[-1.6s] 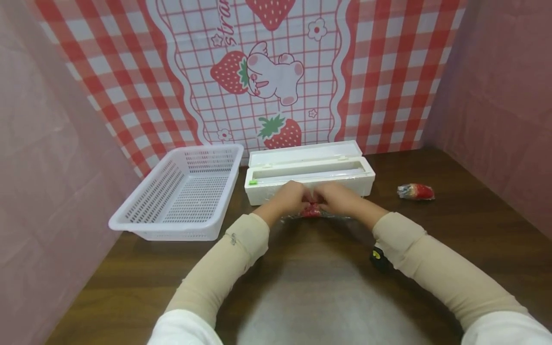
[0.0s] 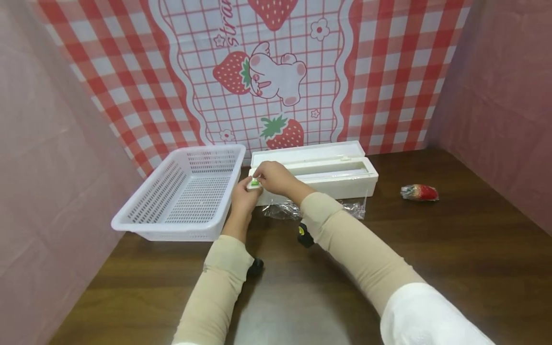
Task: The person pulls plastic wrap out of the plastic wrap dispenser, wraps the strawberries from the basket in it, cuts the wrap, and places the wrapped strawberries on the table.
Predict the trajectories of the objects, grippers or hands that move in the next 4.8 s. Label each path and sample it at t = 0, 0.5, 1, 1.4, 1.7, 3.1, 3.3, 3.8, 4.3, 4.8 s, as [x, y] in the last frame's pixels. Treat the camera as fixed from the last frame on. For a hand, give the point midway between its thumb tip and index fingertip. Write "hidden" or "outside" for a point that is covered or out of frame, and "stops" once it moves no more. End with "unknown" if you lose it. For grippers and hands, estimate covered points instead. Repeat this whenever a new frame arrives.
right hand: [262, 178] [261, 183] [266, 182] [275, 182] [276, 183] [284, 181] [288, 181] [294, 180] [302, 179] [306, 180]

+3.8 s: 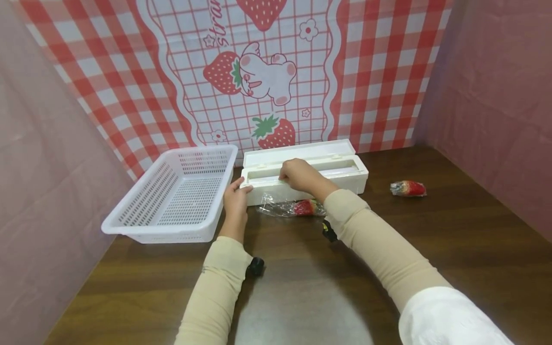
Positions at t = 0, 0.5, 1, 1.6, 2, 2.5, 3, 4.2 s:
right hand: [286, 179] [294, 178] [298, 178] [301, 178] [303, 177] [309, 177] [318, 176] [333, 175]

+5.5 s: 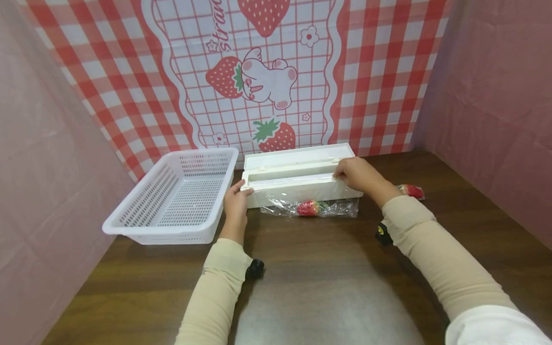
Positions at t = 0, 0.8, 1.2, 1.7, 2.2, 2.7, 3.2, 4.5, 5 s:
red and yellow strawberry: [309, 208] [309, 208] [309, 208] [309, 208] [309, 208] [307, 208] [306, 208] [314, 231] [313, 232]
sheet of clear plastic wrap: [310, 206] [310, 206] [310, 206] [310, 206] [310, 206] [295, 207] [296, 208] [313, 223] [316, 228]
left hand: [254, 184] [254, 184] [254, 184] [254, 184] [254, 184] [254, 183] [269, 183] [313, 234] [312, 228]
right hand: [341, 177] [355, 176] [358, 175] [363, 174] [355, 177] [312, 213] [315, 206] [321, 230] [326, 229]

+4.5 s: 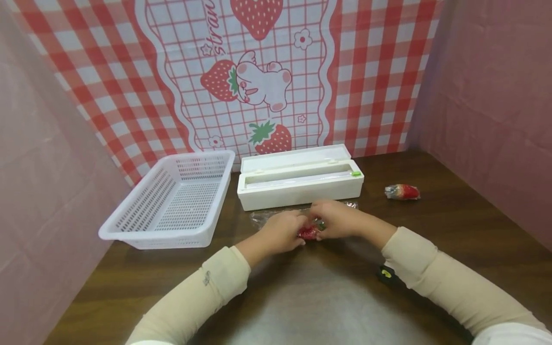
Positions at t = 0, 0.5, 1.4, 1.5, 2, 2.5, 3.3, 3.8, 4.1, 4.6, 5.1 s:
red and yellow strawberry: [310, 232] [309, 233] [308, 224] [307, 223] [306, 224] [304, 222] [302, 217] [300, 209] [297, 205] [290, 204] [285, 197]
sheet of clear plastic wrap: [306, 223] [308, 228] [308, 224] [307, 223] [303, 225] [293, 225] [291, 220] [294, 208] [296, 205] [293, 204] [295, 190]
left hand: [310, 234] [308, 229] [306, 222] [303, 223] [292, 221] [283, 214] [280, 212] [288, 202] [294, 199] [295, 198] [291, 194]
right hand: [318, 230] [323, 229] [318, 220] [318, 220] [320, 219] [304, 222] [305, 220] [301, 210] [297, 207] [295, 204] [310, 189]

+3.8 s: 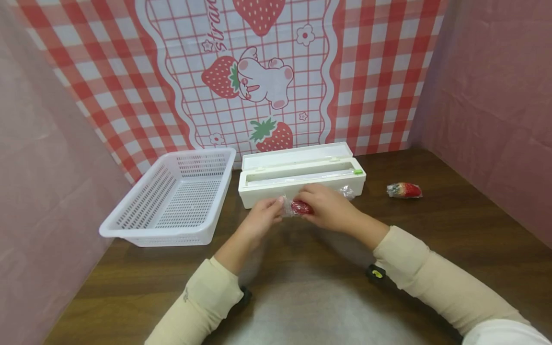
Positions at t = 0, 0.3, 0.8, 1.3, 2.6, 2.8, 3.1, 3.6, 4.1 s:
red and yellow strawberry: [301, 207] [299, 204] [292, 203] [287, 195] [295, 206] [296, 202] [297, 203] [297, 204] [315, 200]
sheet of clear plastic wrap: [295, 206] [298, 204] [294, 203] [297, 188] [295, 203] [296, 200] [297, 202] [297, 203] [314, 200]
left hand: [289, 200] [296, 197] [297, 197] [292, 192] [298, 199] [296, 199] [294, 201] [295, 201] [304, 207]
right hand: [303, 209] [298, 205] [297, 202] [312, 188] [305, 205] [307, 202] [307, 201] [312, 196] [331, 191]

